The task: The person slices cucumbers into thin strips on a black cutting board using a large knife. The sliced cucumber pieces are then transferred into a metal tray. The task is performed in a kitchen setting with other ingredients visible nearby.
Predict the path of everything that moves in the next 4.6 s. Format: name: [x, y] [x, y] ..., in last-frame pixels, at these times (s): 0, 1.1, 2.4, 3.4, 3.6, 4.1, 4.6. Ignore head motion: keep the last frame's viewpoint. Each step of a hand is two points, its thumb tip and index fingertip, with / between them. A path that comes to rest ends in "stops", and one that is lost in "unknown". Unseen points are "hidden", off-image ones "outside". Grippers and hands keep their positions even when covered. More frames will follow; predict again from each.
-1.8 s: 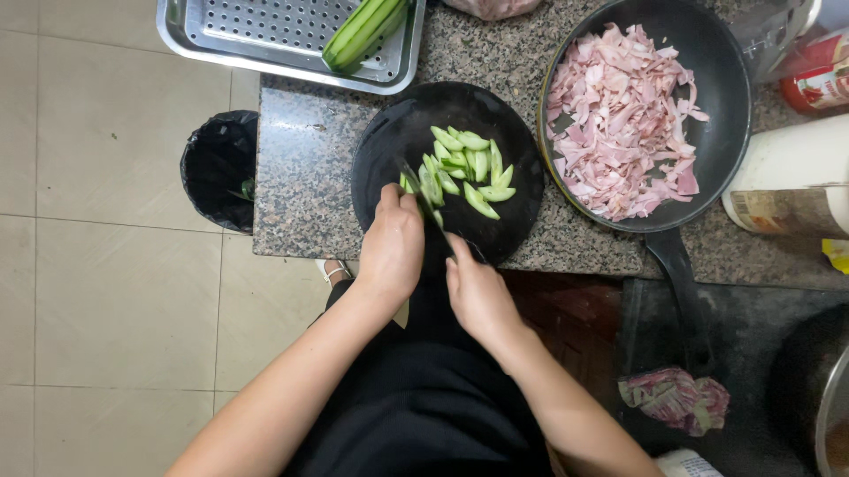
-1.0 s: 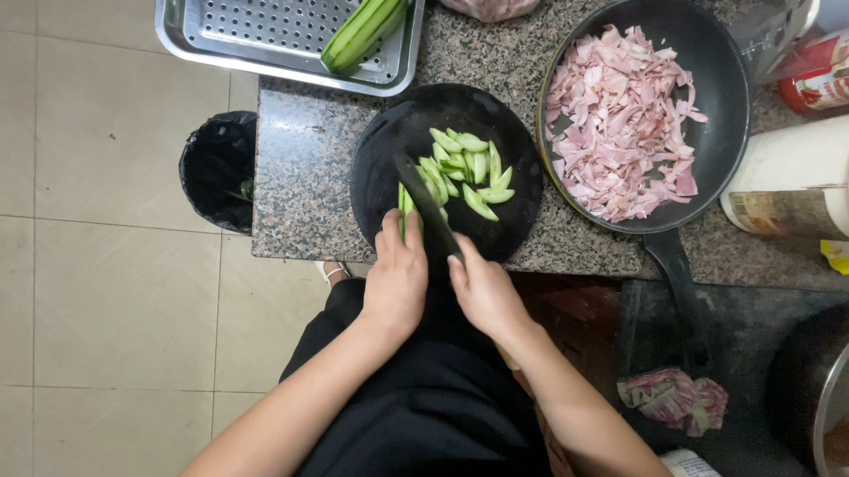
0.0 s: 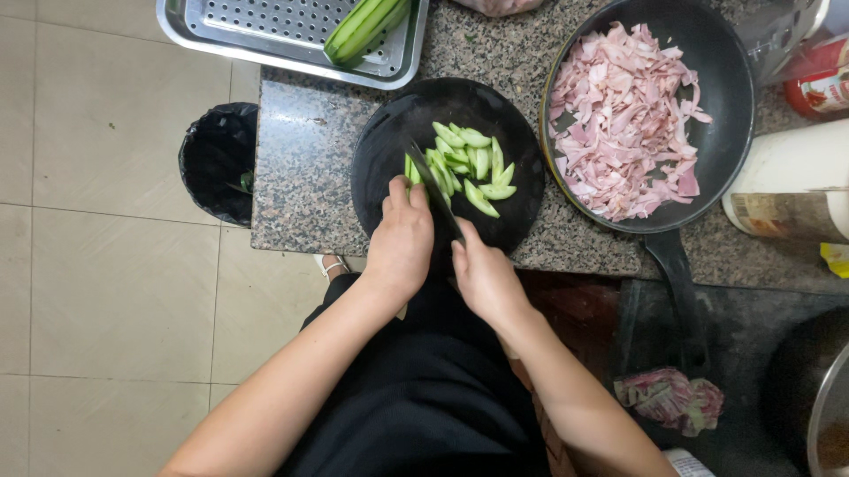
large knife with wooden handle: [438, 195] [435, 211] [431, 208] [473, 208] [483, 202] [462, 214] [450, 241]
short cucumber piece: [411, 174] [408, 180] [411, 193] [412, 197] [411, 196] [419, 212] [413, 211]
left hand: [412, 215]/[415, 189] [411, 214]/[414, 199] [413, 218]/[414, 209] [441, 251]/[432, 228] [445, 224]/[440, 222] [427, 209]/[422, 197] [416, 214]/[407, 208]
right hand: [457, 243]/[454, 222] [455, 257]/[451, 234] [453, 262]/[455, 240] [489, 265]/[486, 243] [498, 260]/[495, 238] [485, 274]/[481, 247] [479, 296]/[472, 271]

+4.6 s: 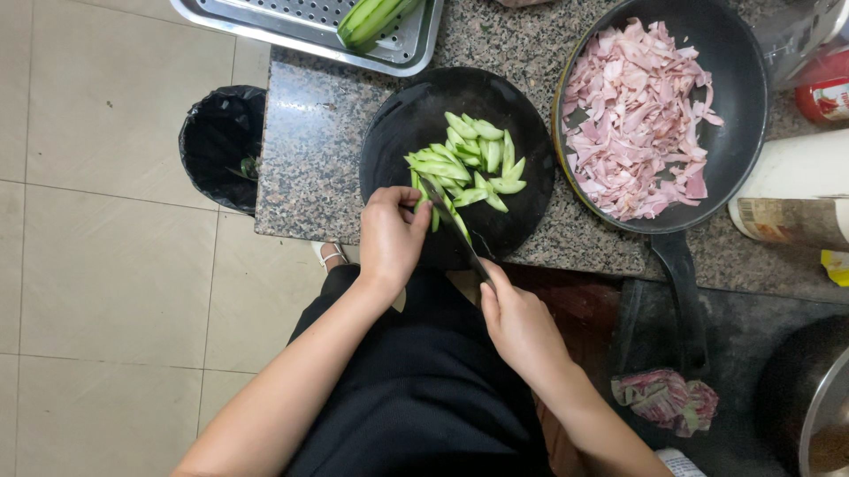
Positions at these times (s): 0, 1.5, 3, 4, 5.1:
large knife with wooden handle: [458, 233] [454, 227] [442, 221] [447, 227] [500, 258]
left hand: [424, 204]/[416, 198] [428, 213]/[414, 200] [423, 219]/[411, 208] [420, 214]/[419, 213] [471, 179]/[464, 172]
right hand: [485, 289]/[479, 264] [477, 275]/[473, 252] [464, 266]/[464, 244] [467, 265]/[462, 244] [533, 319]/[528, 275]

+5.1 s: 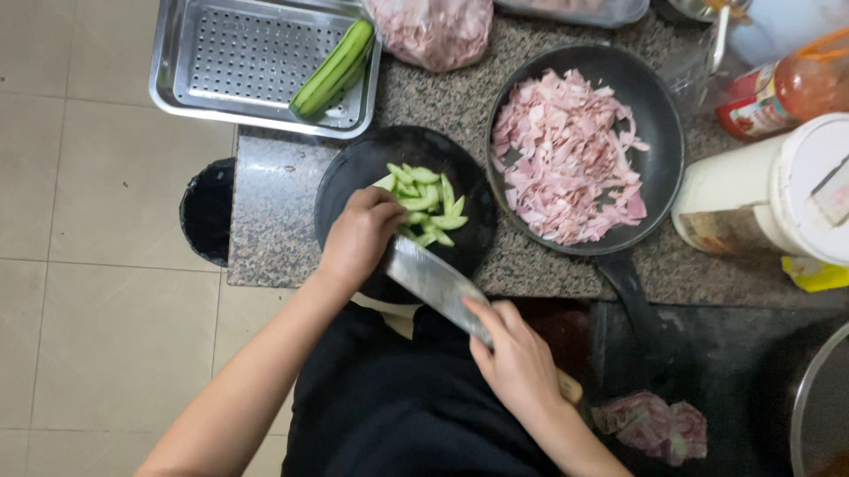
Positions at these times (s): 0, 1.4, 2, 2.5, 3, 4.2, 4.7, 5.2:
large knife with wooden handle: [440, 286] [469, 254] [445, 278] [415, 263] [407, 198] [395, 98] [443, 234] [426, 258]
large pile of cucumber slices: [427, 203] [427, 203] [426, 213] [412, 200] [403, 127] [341, 26] [335, 47] [335, 47]
small bunch of cucumber slices: hidden hidden hidden hidden hidden [342, 148] [360, 159] [373, 190]
striped green cucumber: [333, 69] [253, 34] [247, 40] stops
left hand: [406, 217]/[401, 212] [264, 64]/[224, 27] [446, 226]/[456, 170] [449, 201]/[452, 174] [416, 109]/[412, 68] [355, 49]/[341, 2] [346, 160]/[357, 129] [365, 195]/[374, 163]
right hand: [477, 342]/[466, 300] [451, 310]/[453, 295] [433, 321]/[434, 306] [414, 278]/[411, 263] [406, 218]/[403, 205] [389, 155]/[402, 142] [440, 278]/[434, 269] [419, 302]/[411, 294]

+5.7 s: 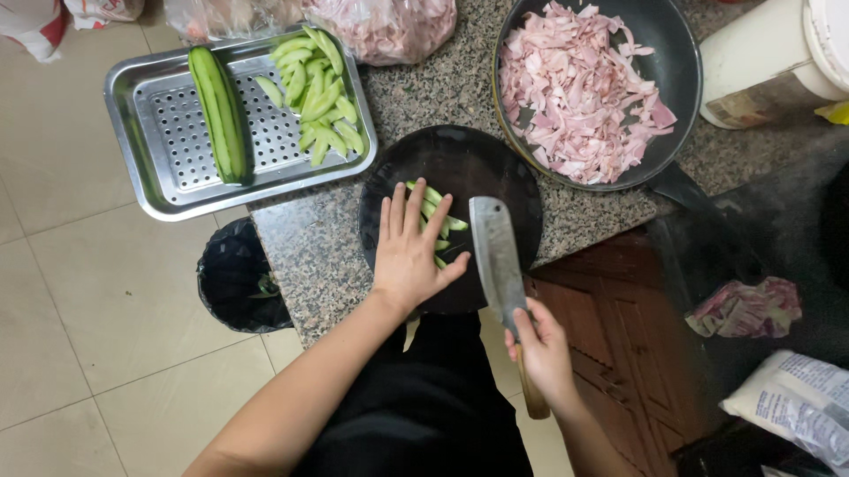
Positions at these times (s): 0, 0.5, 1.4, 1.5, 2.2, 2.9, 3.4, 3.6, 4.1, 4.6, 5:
large knife with wooden handle: [499, 265] [458, 277] [374, 179] [389, 171] [416, 160] [426, 162] [422, 169] [430, 175] [478, 186] [497, 220] [518, 227]
small bunch of cucumber slices: [432, 215] [433, 214] [328, 113] [336, 110] [338, 138] stops
striped green cucumber: [220, 115] [220, 115] [220, 115] [220, 115] [220, 115] [220, 115] [220, 115] [219, 106] [323, 164] [444, 207] [425, 211]
left hand: [468, 254]/[449, 197] [464, 238]/[447, 194] [329, 95]/[317, 72] [326, 91]/[322, 68] [257, 113]/[270, 98] [287, 109]/[302, 104] [292, 149]/[282, 117] [235, 110]/[183, 83] [321, 161]/[334, 153] [449, 207]/[417, 189] [431, 221]/[404, 221]
right hand: [516, 311]/[503, 305] [470, 305]/[463, 290] [395, 212]/[393, 193] [418, 216]/[411, 201] [443, 215]/[432, 208] [452, 218]/[441, 211] [448, 222]/[437, 214] [455, 227]/[444, 220] [478, 262]/[495, 230] [529, 284]/[522, 255] [549, 274]/[542, 249]

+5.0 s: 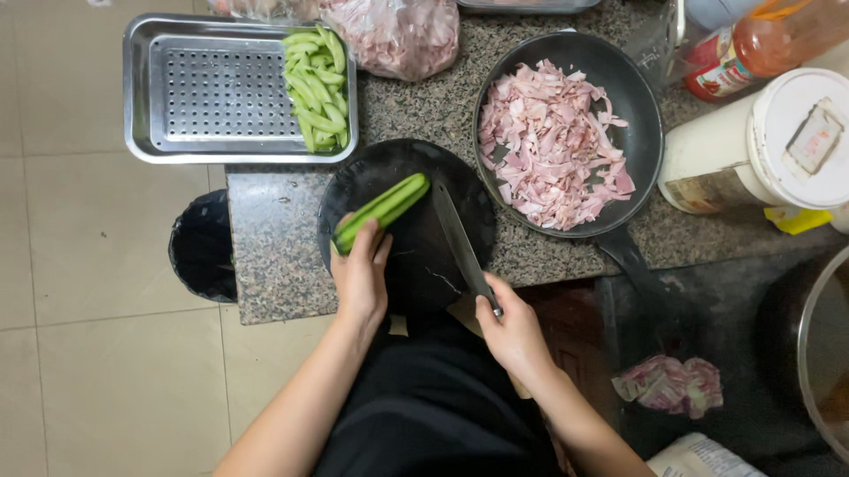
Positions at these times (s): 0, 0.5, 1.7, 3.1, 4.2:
large knife with wooden handle: [462, 248] [455, 237] [437, 243] [430, 244] [481, 349]
striped green cucumber: [382, 212] [419, 235] [412, 229] [413, 228] [406, 232]
left hand: [377, 218]/[357, 215] [434, 263]/[410, 263] [415, 234]/[396, 222] stops
right hand: [478, 297]/[479, 273] [474, 289]/[468, 258] [460, 326]/[471, 319] [445, 301]/[465, 304] [507, 430]/[521, 419]

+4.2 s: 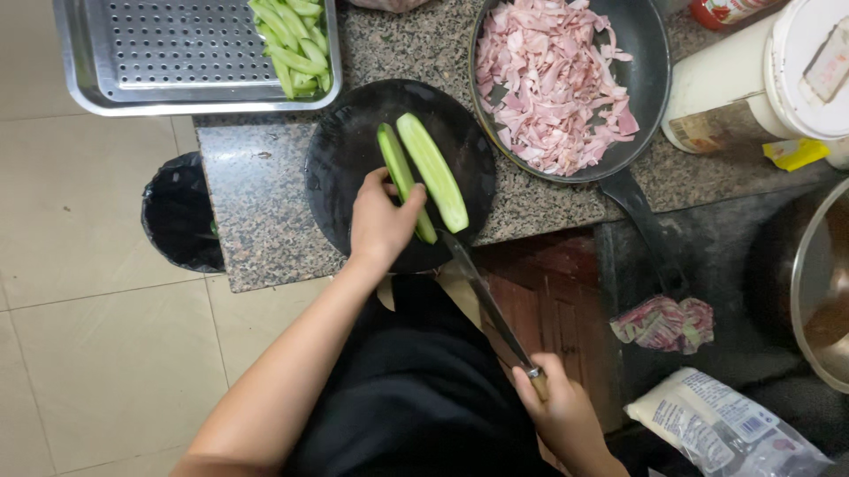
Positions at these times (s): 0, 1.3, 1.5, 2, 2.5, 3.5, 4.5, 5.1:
large knife with wooden handle: [487, 302] [379, 189] [379, 189] [385, 181] [372, 167] [378, 185] [384, 185] [392, 191]
striped green cucumber: [405, 183] [363, 194] [366, 194] [364, 184] [364, 182] [366, 185] [371, 194] [370, 198]
left hand: [418, 188]/[394, 171] [357, 175]/[355, 154] [351, 178]/[356, 156] [353, 174]/[356, 165] [354, 175]/[356, 163] [355, 180]/[355, 173] [353, 184]/[354, 183] [350, 186]/[353, 186]
right hand: [517, 378]/[529, 368] [405, 241]/[399, 206] [409, 244]/[400, 209] [412, 227]/[401, 197] [407, 225]/[396, 196] [414, 243]/[403, 211] [412, 233]/[399, 202] [414, 237]/[403, 208]

